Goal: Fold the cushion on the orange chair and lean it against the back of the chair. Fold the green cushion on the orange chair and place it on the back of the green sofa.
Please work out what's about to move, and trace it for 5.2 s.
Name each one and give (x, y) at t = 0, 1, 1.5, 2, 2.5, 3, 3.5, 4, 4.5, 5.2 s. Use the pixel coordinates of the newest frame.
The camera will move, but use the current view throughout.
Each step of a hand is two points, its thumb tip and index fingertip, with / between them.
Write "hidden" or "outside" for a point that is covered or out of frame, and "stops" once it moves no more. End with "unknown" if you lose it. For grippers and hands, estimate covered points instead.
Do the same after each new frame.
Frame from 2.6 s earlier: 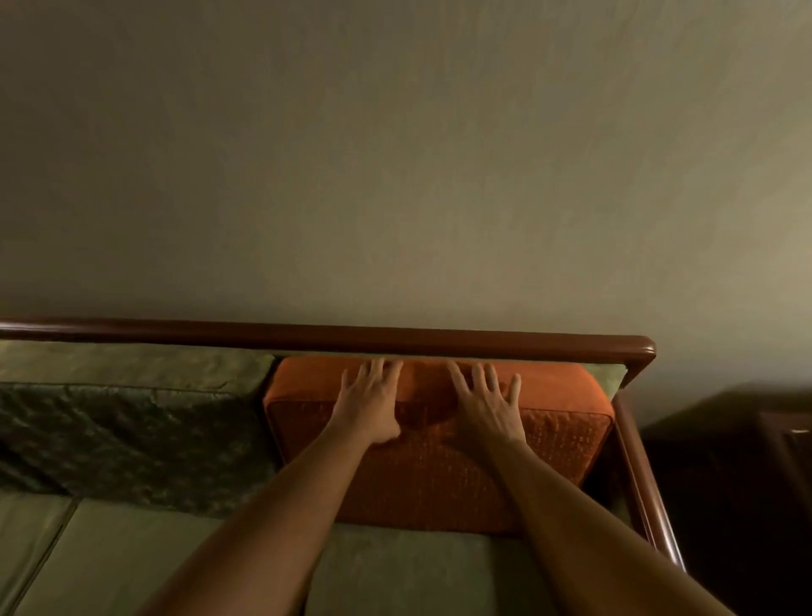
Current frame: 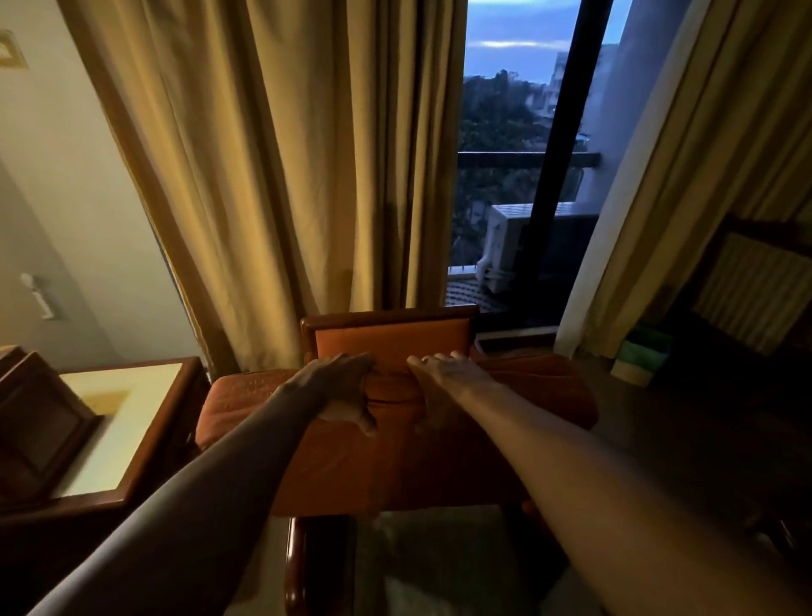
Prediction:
orange back cushion: (396, 438) (414, 323) (405, 352) (404, 355) (402, 364) stops
green patterned cushion: (438, 565) (438, 565) (438, 565) (438, 565) (438, 565) (436, 571) (433, 555) (382, 490) (382, 511) (421, 515)
left hand: (377, 430)/(381, 369) (410, 305)/(405, 285) (398, 335)/(385, 311) (397, 336)/(384, 316) (391, 382)/(380, 368) (369, 529)/(354, 527) (400, 455)/(389, 475) (429, 383)/(430, 389) (439, 401)/(443, 410) (391, 434)/(391, 400)
right hand: (416, 419)/(405, 347) (424, 310)/(419, 282) (414, 324)/(403, 308) (404, 345)/(397, 318) (429, 385)/(422, 364) (440, 521)/(445, 496) (410, 467)/(409, 449) (450, 376)/(452, 383) (454, 415)/(452, 417) (436, 446)/(449, 407)

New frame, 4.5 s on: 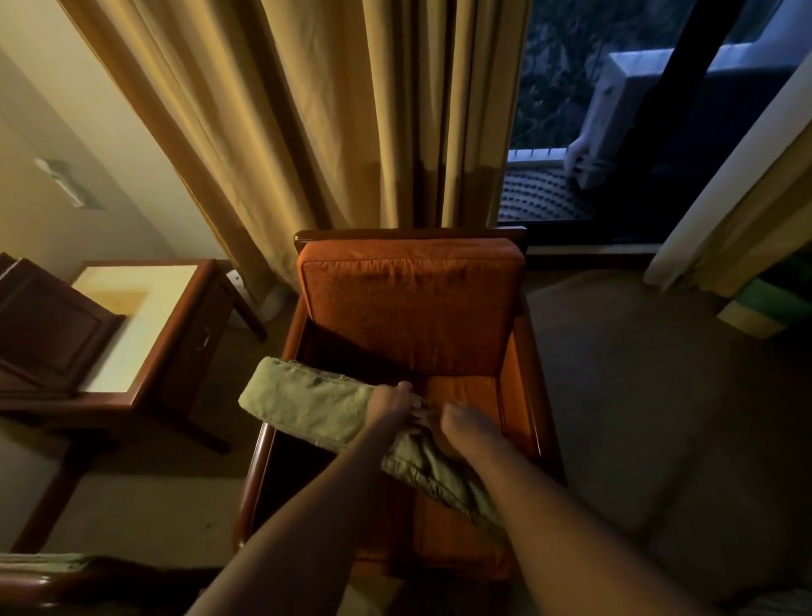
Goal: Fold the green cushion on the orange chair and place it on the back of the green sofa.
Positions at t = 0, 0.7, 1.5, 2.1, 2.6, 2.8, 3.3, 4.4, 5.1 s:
green patterned cushion: (387, 438) (396, 409) (386, 503) outside hidden hidden outside outside outside
left hand: (413, 388)/(418, 399) (358, 408)/(373, 358) (329, 532)/(331, 469) outside unknown
right hand: (431, 410)/(435, 404) (409, 434)/(441, 382) (431, 521)/(433, 434) outside unknown

